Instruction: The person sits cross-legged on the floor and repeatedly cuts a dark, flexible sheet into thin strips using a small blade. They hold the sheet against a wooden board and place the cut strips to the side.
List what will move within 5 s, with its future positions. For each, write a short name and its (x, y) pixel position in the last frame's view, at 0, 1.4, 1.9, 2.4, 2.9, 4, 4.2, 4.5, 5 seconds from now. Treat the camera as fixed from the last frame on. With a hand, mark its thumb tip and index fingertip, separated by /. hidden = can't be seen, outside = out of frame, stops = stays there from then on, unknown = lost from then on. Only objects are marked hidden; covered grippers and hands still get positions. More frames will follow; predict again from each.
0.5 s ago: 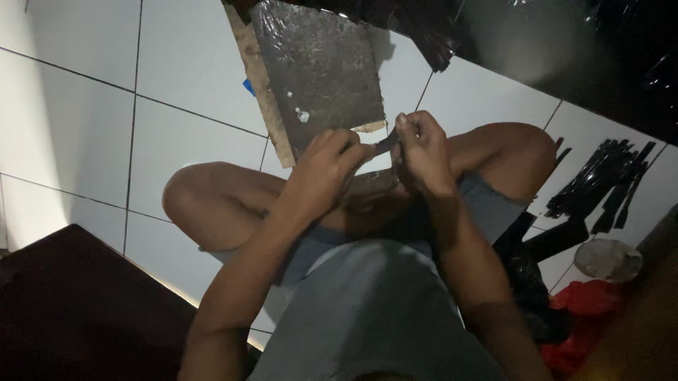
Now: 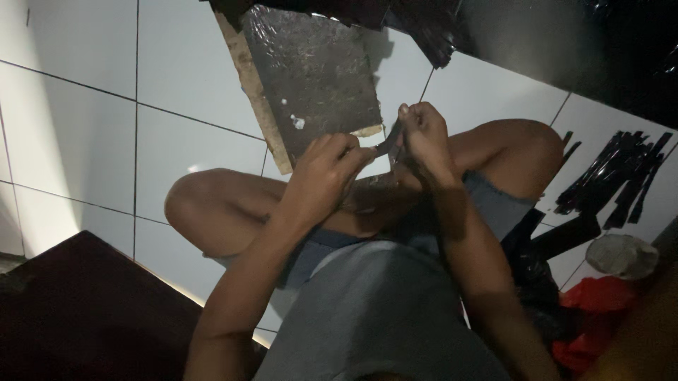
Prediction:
dark flexible strip: (387, 143) (388, 147) (337, 158) (326, 165) (326, 166) (381, 154) (386, 153) stops
left hand: (363, 162)/(373, 151) (384, 159)/(396, 143) (348, 177)/(351, 148) (357, 169)/(360, 153) (349, 179)/(360, 163) (369, 173)/(380, 160) (366, 178)/(376, 165) stops
right hand: (402, 107)/(402, 120) (441, 193)/(449, 178) (388, 157)/(382, 140) (387, 162)/(374, 148) (400, 164)/(377, 153) (396, 127)/(395, 139) (400, 123)/(399, 135) (400, 119)/(398, 132) (397, 113)/(397, 126)

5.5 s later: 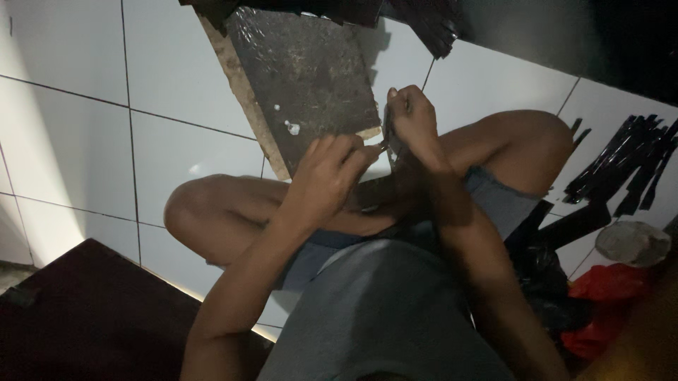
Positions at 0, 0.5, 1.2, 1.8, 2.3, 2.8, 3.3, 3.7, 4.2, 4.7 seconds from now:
dark flexible strip: (386, 138) (386, 131) (444, 129) (417, 159) (505, 44) (441, 23) hidden hidden hidden hidden
dark flexible strip: hidden hidden hidden hidden hidden hidden hidden (295, 49) (336, 162) (335, 158)
left hand: (362, 167)/(377, 150) (370, 165)/(383, 147) (376, 165)/(381, 153) (402, 175)/(402, 172) (361, 152)/(352, 124) (358, 152)/(357, 129) (359, 152)/(356, 132) (351, 151)/(351, 135) (348, 164)/(350, 148) (353, 161)/(352, 143)
right hand: (392, 91)/(397, 102) (393, 86)/(396, 100) (528, 70)/(520, 81) (427, 137)/(425, 143) (487, 34)/(491, 28) (448, 24)/(455, 11) outside (344, 20)/(317, 10) (381, 169)/(364, 146) (377, 150)/(367, 134)

